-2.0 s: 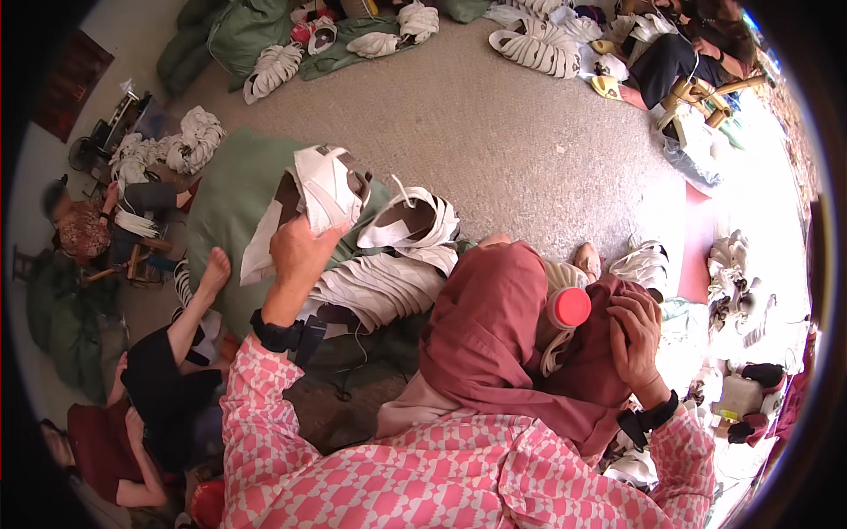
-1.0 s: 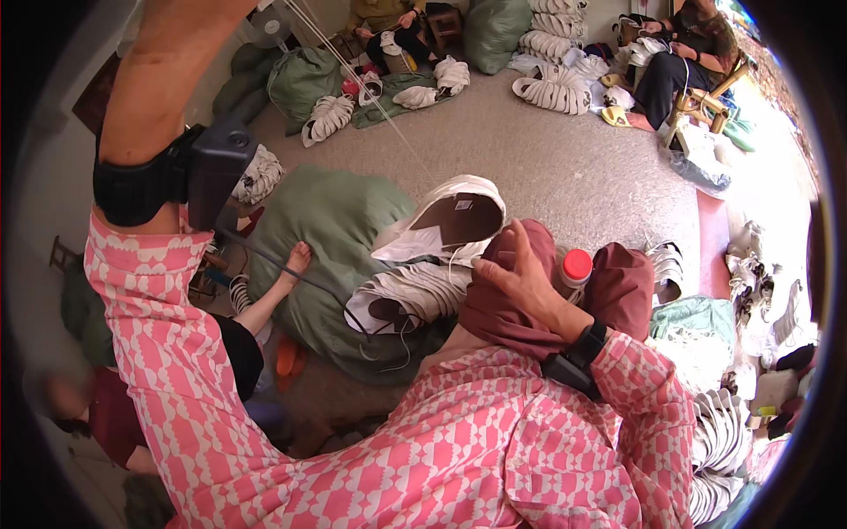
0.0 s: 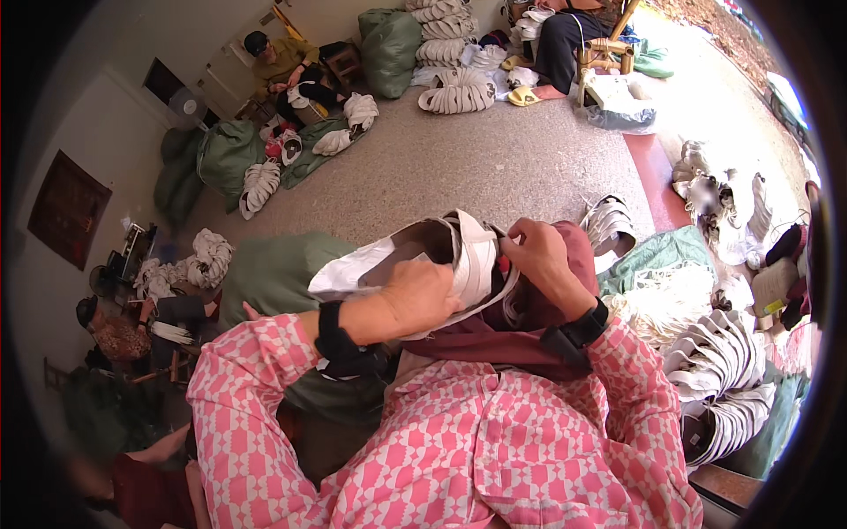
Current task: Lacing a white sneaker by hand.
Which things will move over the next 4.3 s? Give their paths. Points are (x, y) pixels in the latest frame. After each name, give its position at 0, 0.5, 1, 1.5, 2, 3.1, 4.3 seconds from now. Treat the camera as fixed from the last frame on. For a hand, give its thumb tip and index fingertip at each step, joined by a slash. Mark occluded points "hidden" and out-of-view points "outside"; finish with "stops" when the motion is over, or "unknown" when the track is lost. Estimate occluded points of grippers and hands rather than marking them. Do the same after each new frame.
nested stack of white sneaker uppers: (430, 258) (428, 280) hidden hidden hidden hidden hidden
white sneaker upper with brown lining: (487, 288) (488, 283) (540, 210) (489, 283) (485, 280) (501, 295) (485, 274)
left hand: (458, 305)/(441, 285) (485, 318)/(478, 272) (446, 186)/(493, 176) (477, 217)/(458, 197) (458, 223)/(456, 202) (493, 256)/(482, 214) (485, 274)/(470, 228)
right hand: (507, 242)/(513, 238) (511, 247)/(495, 242) (608, 159)/(599, 111) (502, 239)/(518, 209) (540, 284)/(530, 267) (508, 225)/(504, 218) (623, 351)/(622, 350)

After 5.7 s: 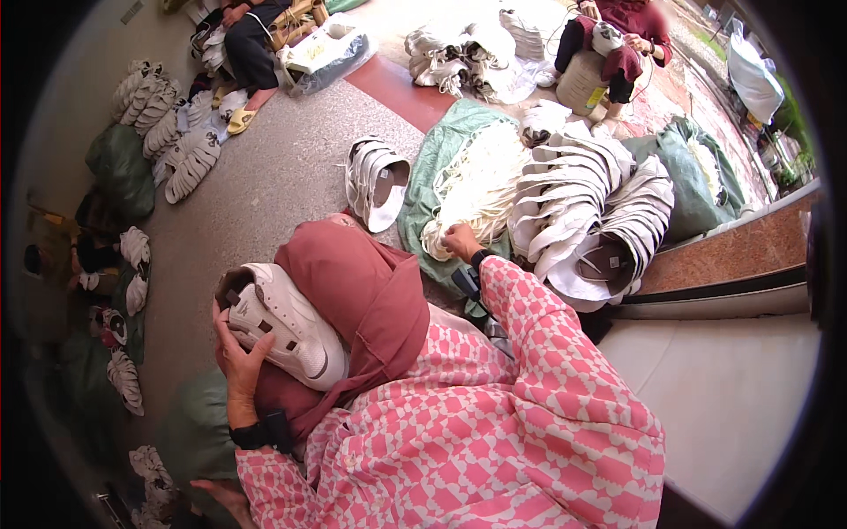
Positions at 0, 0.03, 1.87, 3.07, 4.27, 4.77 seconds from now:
white sneaker upper with brown lining: (282, 325) (282, 324) (268, 336) stops
white shoelace: (444, 241) (444, 241) (281, 346) (343, 384) stops
left hand: (271, 334)/(228, 300) (269, 335)/(225, 301) (203, 462)/(228, 475) (176, 485)/(177, 468) (302, 341)/(298, 336) (302, 344)/(296, 337)
right hand: (441, 238)/(442, 239) (438, 239)/(439, 240) (429, 127)/(424, 127) (551, 117)/(545, 117) (320, 327)/(318, 324) (315, 332)/(312, 331)

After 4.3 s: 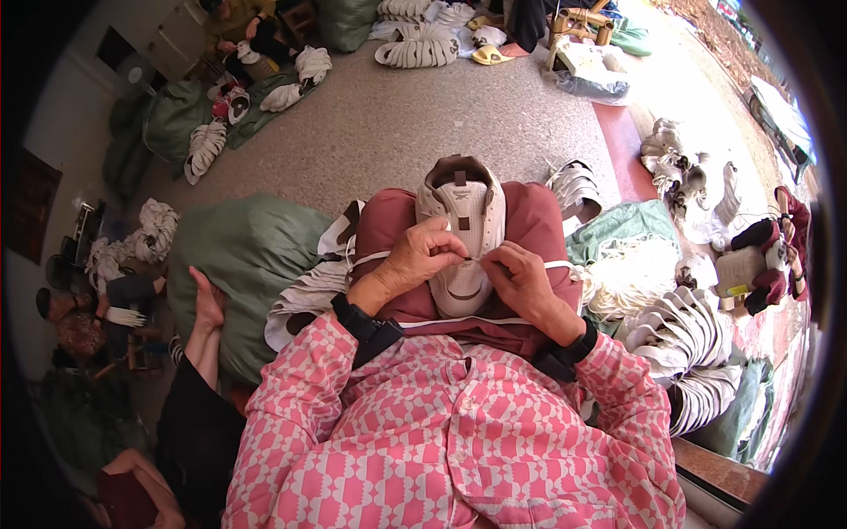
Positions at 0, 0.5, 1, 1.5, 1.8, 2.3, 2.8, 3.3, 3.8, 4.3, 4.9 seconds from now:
white shoelace: (463, 319) (463, 319) (458, 321) (458, 320) (457, 320) (486, 263) (479, 257) (467, 259) stops
left hand: (459, 262)/(460, 255) (458, 263)/(460, 255) (452, 267)/(452, 250) (455, 263)/(454, 253) (453, 264)/(450, 254) (252, 249)/(256, 249) (275, 244)/(290, 230) (205, 328)/(212, 332) (225, 263)/(227, 252) (434, 261)/(435, 258) (436, 260)/(429, 260)
right hand: (488, 266)/(489, 262) (482, 266)/(480, 263) (478, 262)/(479, 258) (479, 264)/(482, 261) (480, 269)/(482, 259) (528, 287)/(525, 282) (660, 282)/(651, 291) (710, 311)/(708, 308) (662, 254)/(662, 240) (493, 272)/(499, 270) (486, 261)/(490, 267)

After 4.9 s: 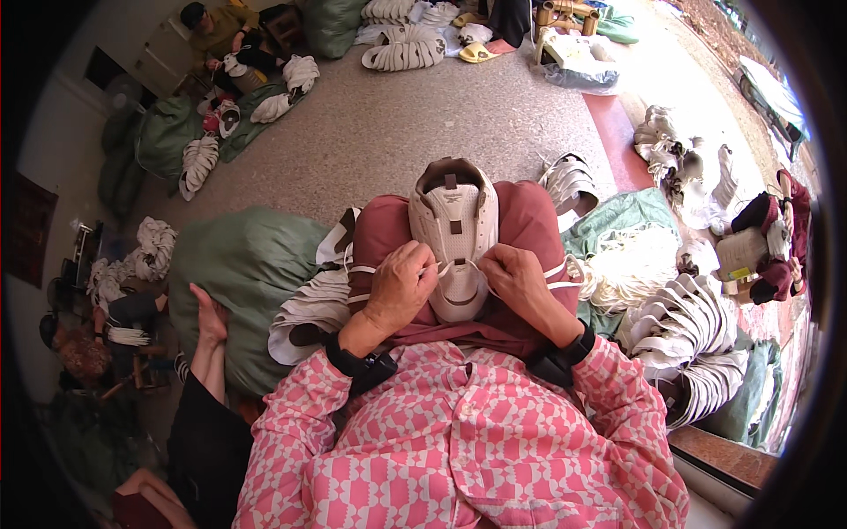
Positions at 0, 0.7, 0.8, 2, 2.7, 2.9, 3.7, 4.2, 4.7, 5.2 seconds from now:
white shoelace: (459, 263) (452, 264) (451, 263) (475, 271) (468, 270) (470, 270) (451, 263) (475, 265) (437, 260) (444, 267)
left hand: (433, 265)/(426, 266) (437, 266)/(442, 244) (431, 266)/(434, 246) (470, 255)/(471, 252) (464, 250)/(473, 246) (464, 243)/(473, 238) (444, 236)/(459, 241) (461, 246)/(467, 243) (421, 216)/(433, 209) (429, 251)/(436, 251)
right hand: (483, 263)/(488, 268) (470, 253)/(460, 244) (460, 255)/(449, 252) (491, 261)/(481, 238) (483, 263)/(481, 241) (482, 267)/(483, 244) (475, 240)/(467, 233) (506, 186)/(496, 182) (435, 217)/(431, 206) (431, 236)/(428, 233)

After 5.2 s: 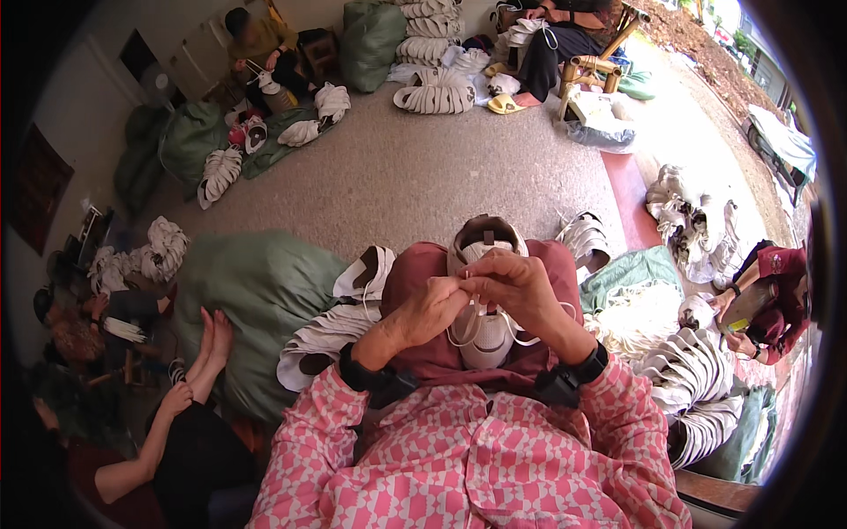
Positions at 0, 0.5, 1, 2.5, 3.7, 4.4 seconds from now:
white shoelace: (476, 312) (509, 317) (538, 276) (502, 307) stops
left hand: (463, 296)/(468, 296) (498, 329)/(500, 259) (498, 315)/(499, 254) (485, 399)/(480, 403) (503, 297)/(505, 292) (501, 296)/(503, 291)
right hand: (470, 283)/(466, 280) (537, 216)/(534, 227) (660, 68)/(645, 64) (796, 158)/(788, 138) (518, 305)/(513, 305) (516, 297)/(517, 273)

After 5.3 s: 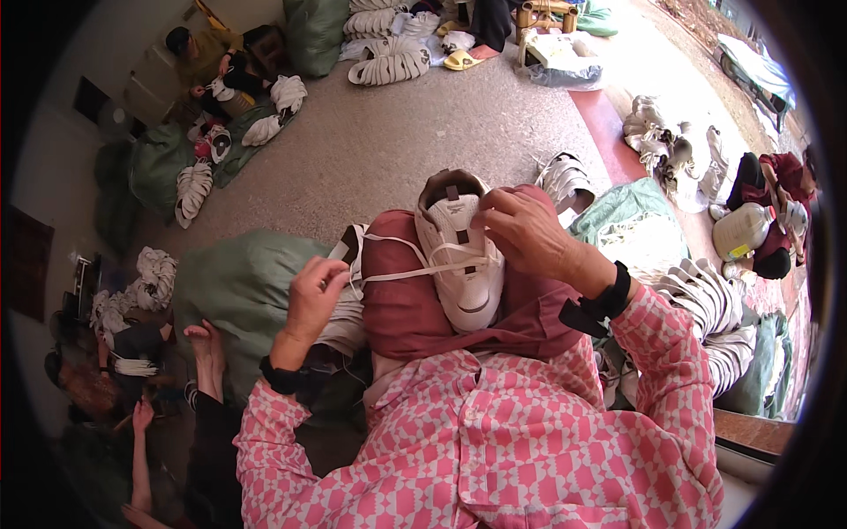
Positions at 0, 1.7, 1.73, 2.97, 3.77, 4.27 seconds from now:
white shoelace: (443, 267) (464, 267) (464, 267) (459, 262) (459, 275) (460, 278)
left hand: (339, 273)/(333, 265) (457, 234)/(456, 227) (455, 228)/(454, 222) (202, 284)/(209, 275) (414, 262)/(416, 268) (444, 274)/(437, 279)
right hand: (491, 238)/(478, 228) (497, 256)/(477, 241) (496, 255)/(477, 241) (646, 192)/(639, 194) (502, 244)/(502, 211) (488, 261)/(489, 212)

